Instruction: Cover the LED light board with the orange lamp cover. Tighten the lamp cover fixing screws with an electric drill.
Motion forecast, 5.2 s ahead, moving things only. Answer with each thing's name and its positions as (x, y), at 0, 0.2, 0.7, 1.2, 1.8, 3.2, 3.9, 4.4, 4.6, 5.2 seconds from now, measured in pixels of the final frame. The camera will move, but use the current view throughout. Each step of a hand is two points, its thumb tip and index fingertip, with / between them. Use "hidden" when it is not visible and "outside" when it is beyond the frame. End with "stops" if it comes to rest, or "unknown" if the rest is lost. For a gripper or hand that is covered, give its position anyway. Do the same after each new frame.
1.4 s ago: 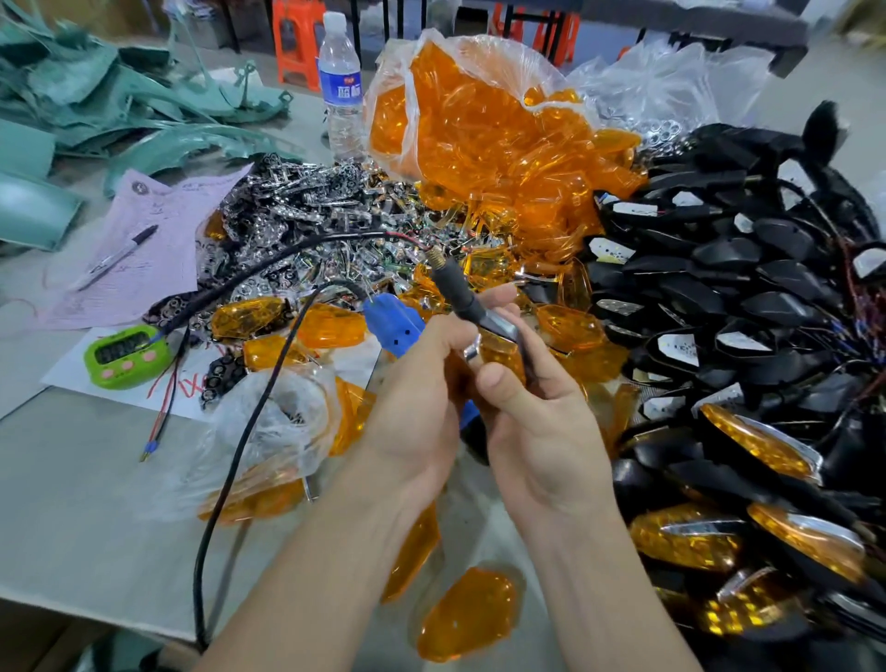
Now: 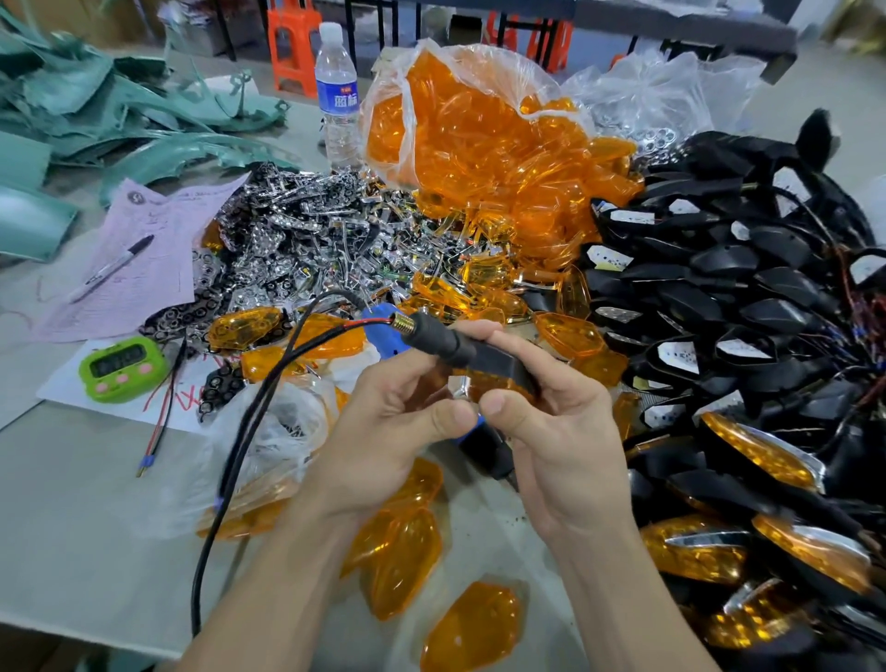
black turn signal lamp with orange cover and cable: (485, 369) (479, 363) (486, 348) (418, 331) (94, 307) (233, 322) (382, 321) (401, 324) (407, 322) (412, 323)
left hand: (480, 393)/(485, 332) (468, 372)/(477, 335) (476, 381)/(492, 288) (436, 353)/(425, 313) (117, 299)/(123, 314) (260, 334)/(261, 346) (405, 346)/(405, 333) (427, 346)/(422, 354) (432, 346)/(421, 358) (436, 355)/(433, 340)
right hand: (478, 393)/(476, 333) (458, 393)/(465, 334) (512, 275)/(498, 379) (441, 268)/(430, 324) (268, 336)/(264, 347) (282, 411)/(291, 418) (402, 301)/(404, 312) (425, 304)/(433, 325) (435, 306)/(440, 330) (448, 294)/(447, 305)

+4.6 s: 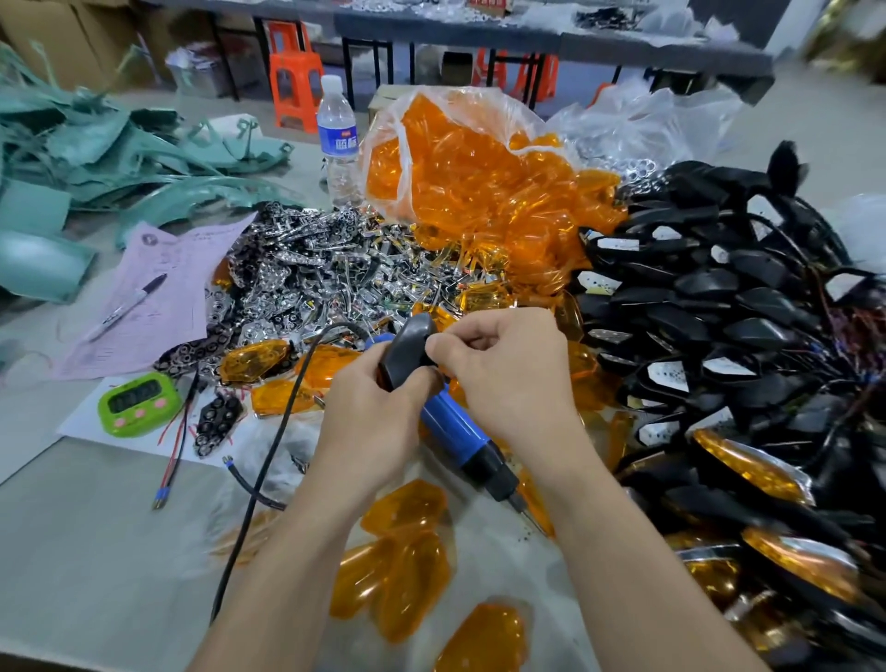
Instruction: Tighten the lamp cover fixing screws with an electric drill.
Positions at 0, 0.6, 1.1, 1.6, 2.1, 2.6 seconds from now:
black turn signal lamp with orange cover and cable: (408, 352) (413, 353) (410, 360) (375, 348) (156, 319) (332, 380)
blue electric screwdriver: (451, 427) (451, 427) (451, 427) (451, 427) (447, 333) (552, 262)
small screw: hidden (439, 340) (410, 335) (381, 329) (153, 289) hidden
left hand: (432, 374)/(422, 386) (436, 382)/(433, 369) (435, 386)/(428, 382) (400, 368)/(401, 372) (177, 328)/(182, 345) (358, 398)/(347, 407)
right hand: (434, 336)/(439, 359) (445, 325)/(445, 336) (431, 336)/(442, 356) (420, 302)/(426, 351) (442, 367)/(462, 328) (502, 243)/(518, 245)

